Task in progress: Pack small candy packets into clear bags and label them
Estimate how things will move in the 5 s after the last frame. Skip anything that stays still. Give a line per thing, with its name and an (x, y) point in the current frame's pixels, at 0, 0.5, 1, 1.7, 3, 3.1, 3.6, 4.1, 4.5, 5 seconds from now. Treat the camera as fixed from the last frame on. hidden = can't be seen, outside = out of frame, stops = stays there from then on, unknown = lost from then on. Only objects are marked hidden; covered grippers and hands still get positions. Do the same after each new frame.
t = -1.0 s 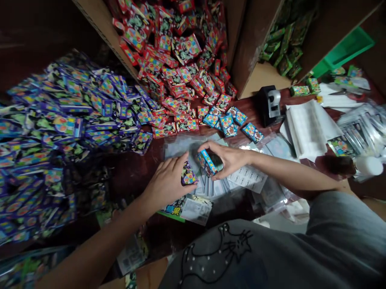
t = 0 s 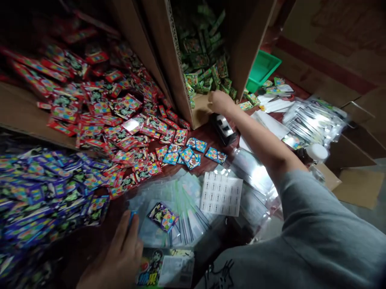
blue candy packet: (154, 219) (138, 227) (138, 227) (140, 228) (167, 269) (162, 275) hidden hidden hidden hidden
purple candy packet: (163, 216) (163, 216) (163, 216) (163, 216) (163, 216) (163, 216) (175, 264) (167, 257) (171, 254) (169, 261)
red candy packet: hidden hidden (168, 173) hidden (169, 212) stops
green candy packet: hidden hidden (201, 191) (178, 221) (178, 221) (178, 221) (178, 221) (178, 221) (185, 208) (172, 196)
clear bag with printed card and label: (164, 268) (164, 268) (164, 268) (162, 270) outside outside outside outside (160, 282) outside

